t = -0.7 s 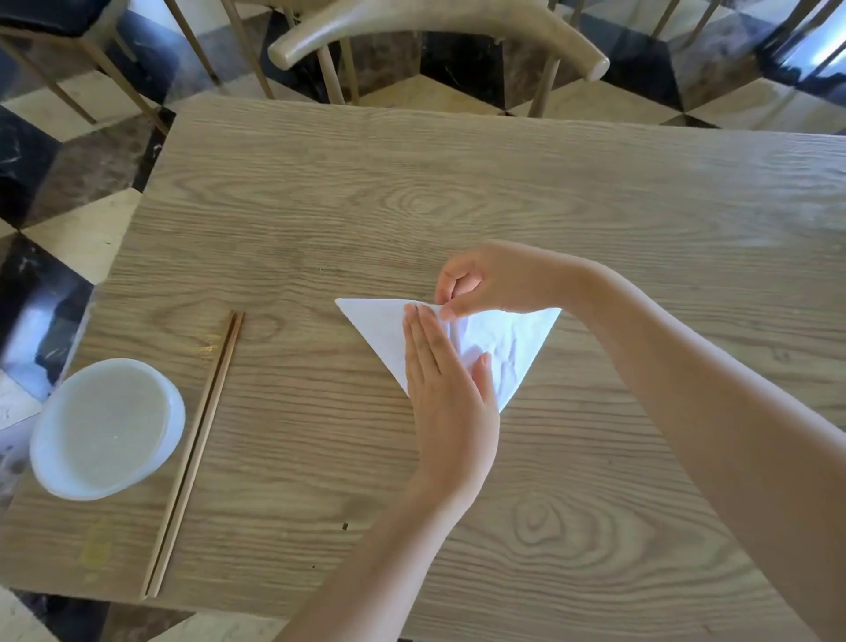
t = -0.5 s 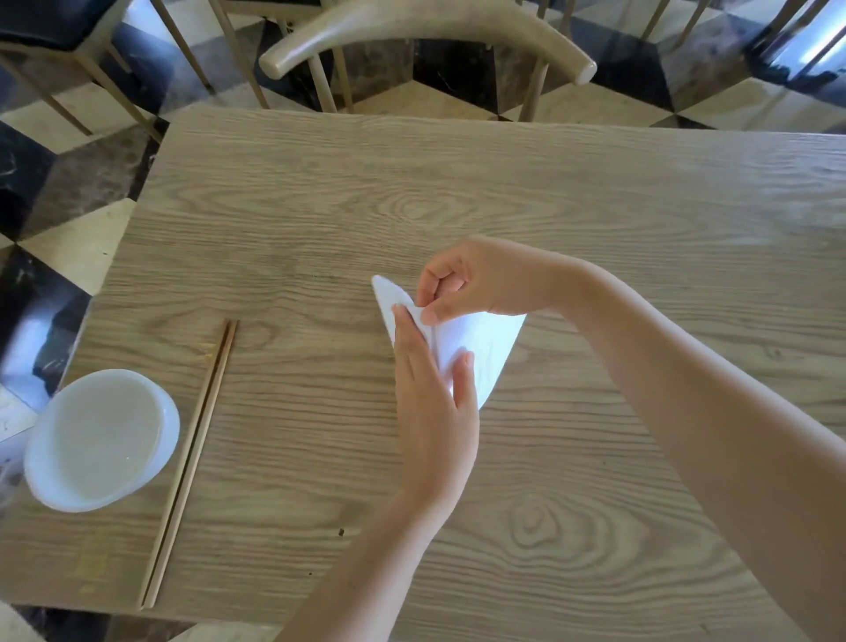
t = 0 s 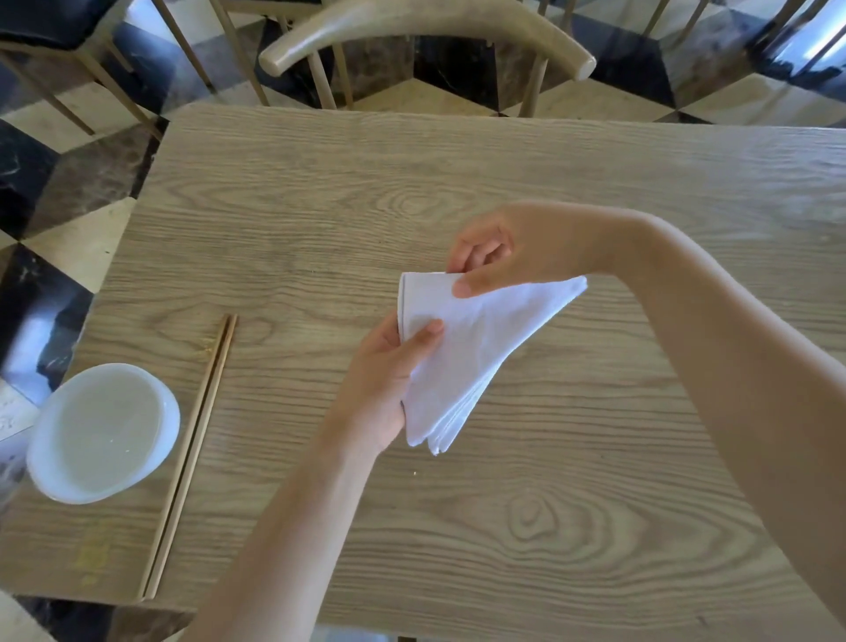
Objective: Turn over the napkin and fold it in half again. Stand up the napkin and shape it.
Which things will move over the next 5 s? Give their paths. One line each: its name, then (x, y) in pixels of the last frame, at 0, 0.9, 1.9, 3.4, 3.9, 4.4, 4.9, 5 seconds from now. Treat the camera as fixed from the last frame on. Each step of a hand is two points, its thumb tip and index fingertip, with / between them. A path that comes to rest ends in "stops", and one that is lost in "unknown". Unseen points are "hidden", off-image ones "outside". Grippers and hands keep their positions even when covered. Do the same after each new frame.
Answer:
white cloth napkin: (465, 342) (449, 349) (447, 346) (450, 350) (467, 358) (469, 364) (527, 326) (507, 337)
left hand: (446, 324)/(457, 307) (382, 415)/(380, 359) (390, 399)/(373, 359) (414, 348)/(378, 311) (481, 339)/(488, 336) (489, 387)/(505, 364) (506, 382)/(494, 395) (490, 390)/(466, 410)
right hand: (449, 291)/(448, 284) (515, 338)/(500, 314) (521, 349)/(506, 321) (504, 350)/(504, 308) (472, 361)/(455, 309) (494, 357)/(518, 378) (553, 351)/(586, 373) (560, 362)/(584, 373)

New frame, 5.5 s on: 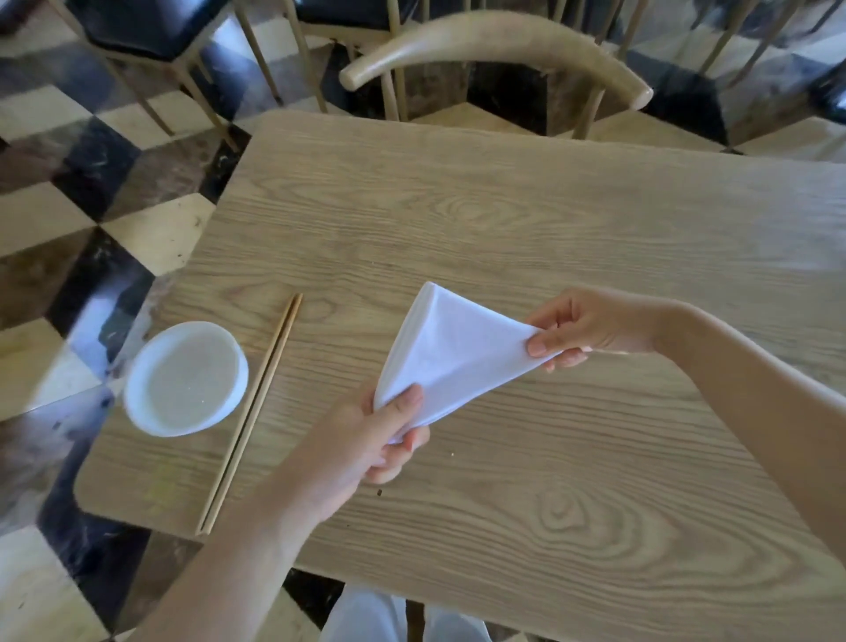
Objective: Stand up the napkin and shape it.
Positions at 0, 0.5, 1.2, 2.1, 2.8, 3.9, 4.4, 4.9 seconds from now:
white cloth napkin: (452, 353) (397, 380) (333, 401) (341, 405) (336, 415) (338, 400) (326, 424) (342, 419)
left hand: (427, 390)/(432, 411) (360, 437)/(365, 396) (312, 490)/(300, 466) (311, 499)/(294, 490) (303, 513)/(282, 495) (319, 495)/(310, 498) (311, 507)/(298, 516) (319, 513)/(298, 523)
right hand: (528, 360)/(535, 367) (428, 329)/(400, 328) (340, 351)/(317, 358) (396, 358)/(390, 355) (325, 331)/(335, 346) (422, 444)/(418, 429) (396, 342)/(385, 371) (313, 325)/(312, 325)

